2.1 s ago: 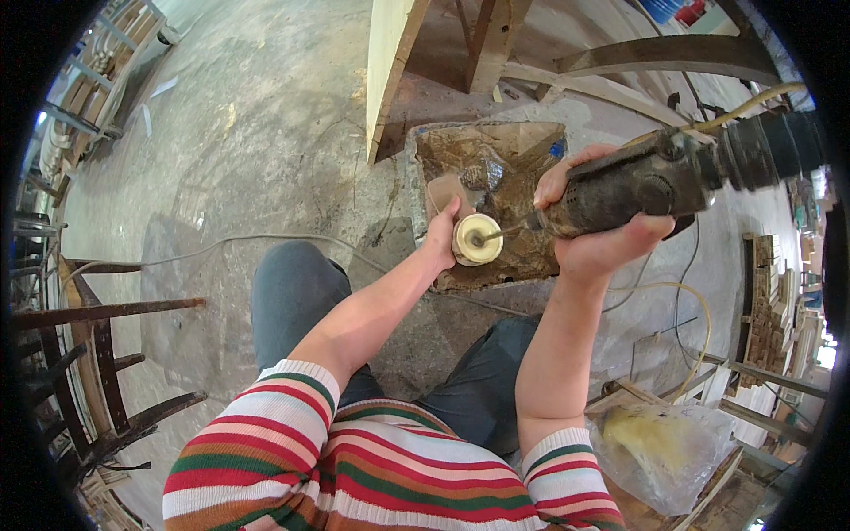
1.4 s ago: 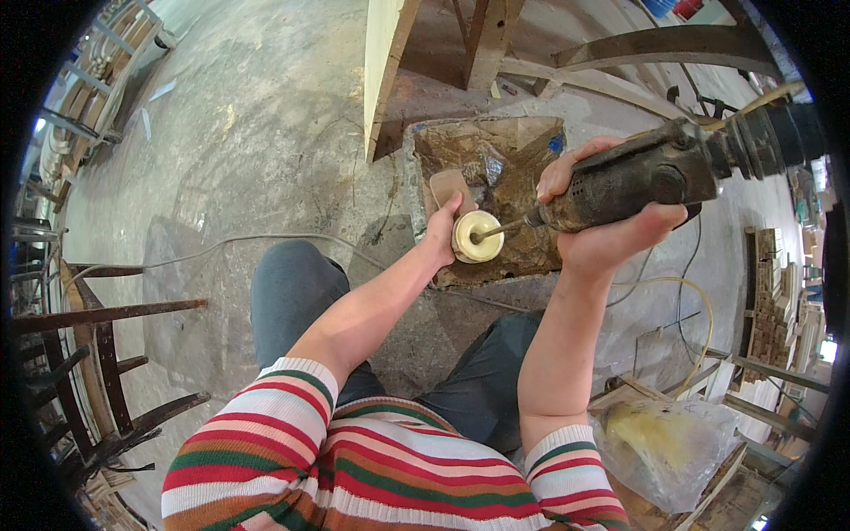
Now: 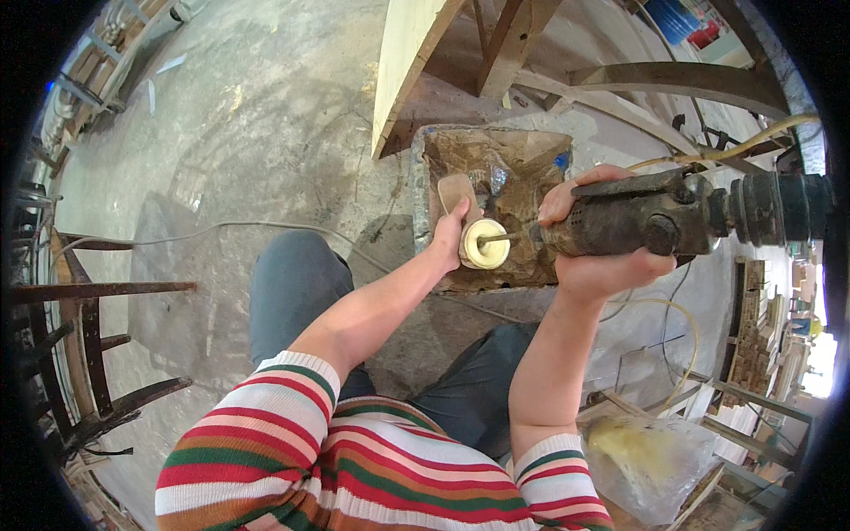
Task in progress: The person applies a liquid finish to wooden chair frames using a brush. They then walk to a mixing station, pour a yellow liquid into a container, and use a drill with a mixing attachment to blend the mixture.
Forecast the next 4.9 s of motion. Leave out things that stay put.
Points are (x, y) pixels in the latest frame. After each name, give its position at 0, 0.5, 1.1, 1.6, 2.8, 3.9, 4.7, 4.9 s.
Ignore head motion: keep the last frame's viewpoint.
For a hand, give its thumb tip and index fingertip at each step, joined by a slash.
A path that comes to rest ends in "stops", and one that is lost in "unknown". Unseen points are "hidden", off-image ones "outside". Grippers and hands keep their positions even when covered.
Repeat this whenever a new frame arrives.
dark pneumatic drill with mixing rod: (640, 216) (664, 225) (655, 188) (653, 188) (652, 195) (649, 205) stops
left hand: (463, 197)/(484, 211) (466, 195)/(487, 209) (470, 209)/(488, 215) (473, 213)/(487, 215) (476, 212)/(490, 214) (485, 219)/(500, 228) (490, 227)/(505, 235) (486, 225)/(504, 236)
right hand: (681, 256)/(585, 167) (710, 278)/(622, 168) (676, 222)/(603, 163) (672, 211)/(601, 165) (672, 230)/(596, 162) (672, 233)/(596, 167) (674, 242)/(607, 174) (679, 242)/(608, 172)

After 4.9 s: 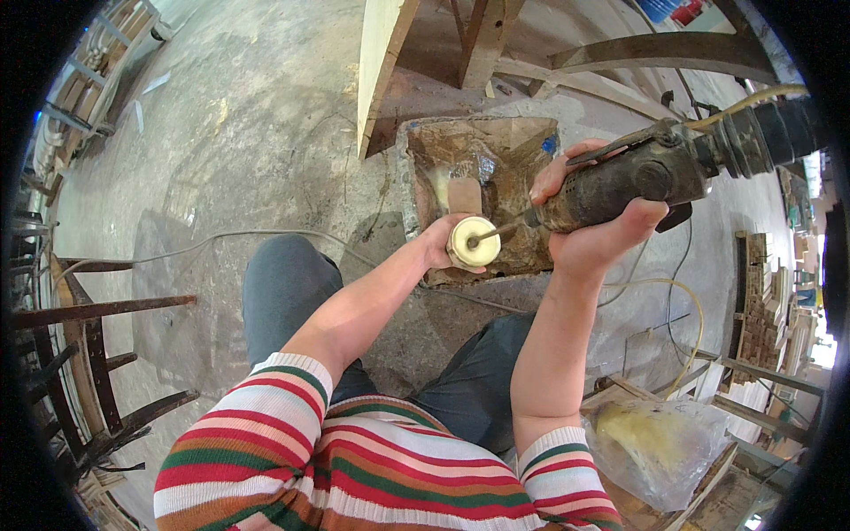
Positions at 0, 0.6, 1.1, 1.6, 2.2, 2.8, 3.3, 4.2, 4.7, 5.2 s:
dark pneumatic drill with mixing rod: (628, 177) (635, 184) (637, 189) (636, 185) (642, 185) (646, 186) stops
right hand: (664, 211)/(584, 145) (684, 224)/(588, 148) (673, 219)/(587, 151) (680, 221)/(587, 151) (684, 220)/(596, 149) (688, 219)/(599, 150) (693, 221)/(606, 152) (697, 221)/(610, 153) (698, 222)/(615, 158) (692, 220)/(615, 160)

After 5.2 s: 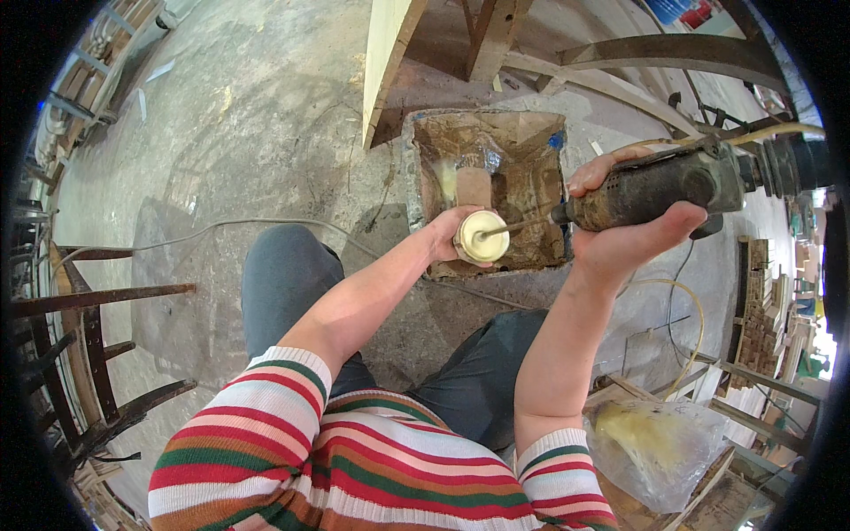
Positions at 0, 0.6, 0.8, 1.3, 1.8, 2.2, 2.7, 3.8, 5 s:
left hand: (485, 208)/(501, 216) (487, 209)/(501, 216) (485, 208)/(500, 215) (482, 203)/(498, 211) (475, 196)/(490, 201) stops
right hand: (704, 220)/(627, 156) (706, 220)/(625, 153) (707, 219)/(625, 150) (700, 211)/(619, 147) (693, 207)/(612, 141) (690, 212)/(616, 145) (690, 213)/(615, 150) (685, 206)/(612, 145) (706, 223)/(614, 134)

